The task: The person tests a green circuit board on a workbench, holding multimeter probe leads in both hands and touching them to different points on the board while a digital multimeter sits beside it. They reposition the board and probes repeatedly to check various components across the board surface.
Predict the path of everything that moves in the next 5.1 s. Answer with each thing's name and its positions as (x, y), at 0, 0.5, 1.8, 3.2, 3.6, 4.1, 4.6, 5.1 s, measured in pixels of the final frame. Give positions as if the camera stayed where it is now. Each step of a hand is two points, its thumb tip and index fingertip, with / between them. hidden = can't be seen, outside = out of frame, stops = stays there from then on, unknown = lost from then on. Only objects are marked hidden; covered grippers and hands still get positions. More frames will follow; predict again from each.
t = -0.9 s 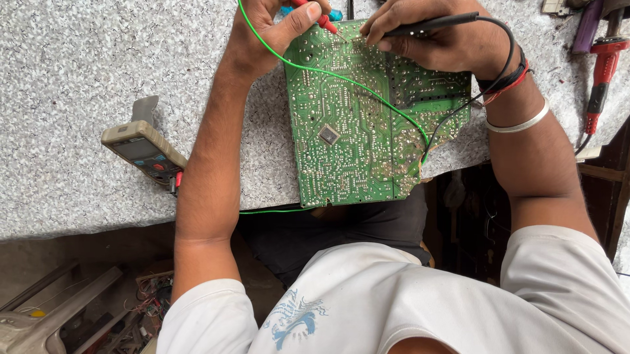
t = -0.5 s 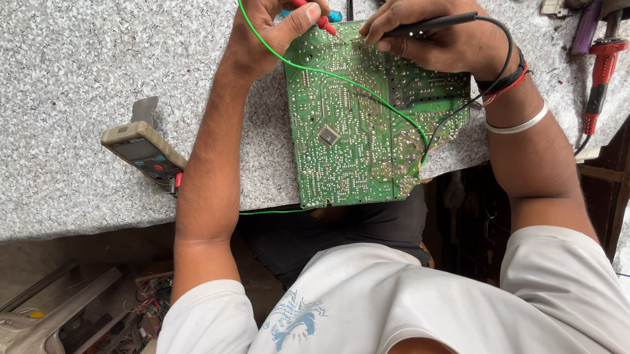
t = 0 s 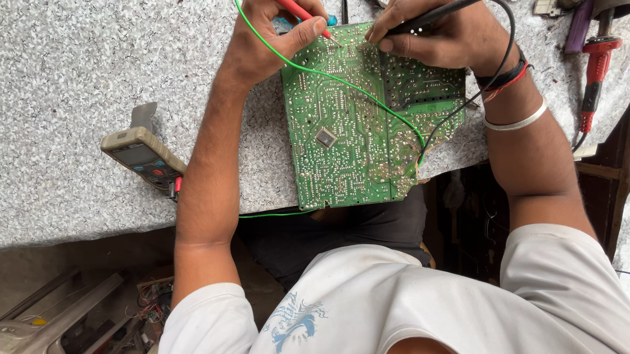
black multimeter probe with black lead: (425, 18) (426, 19) (420, 31) stops
left hand: (322, 24)/(316, 18) (325, 23)/(323, 21) (333, 29)/(328, 29) stops
right hand: (387, 46)/(378, 38) (384, 47)/(378, 39) (377, 58)/(371, 50) (376, 58)/(373, 48) (381, 57)/(374, 47) (379, 56)/(369, 45) stops

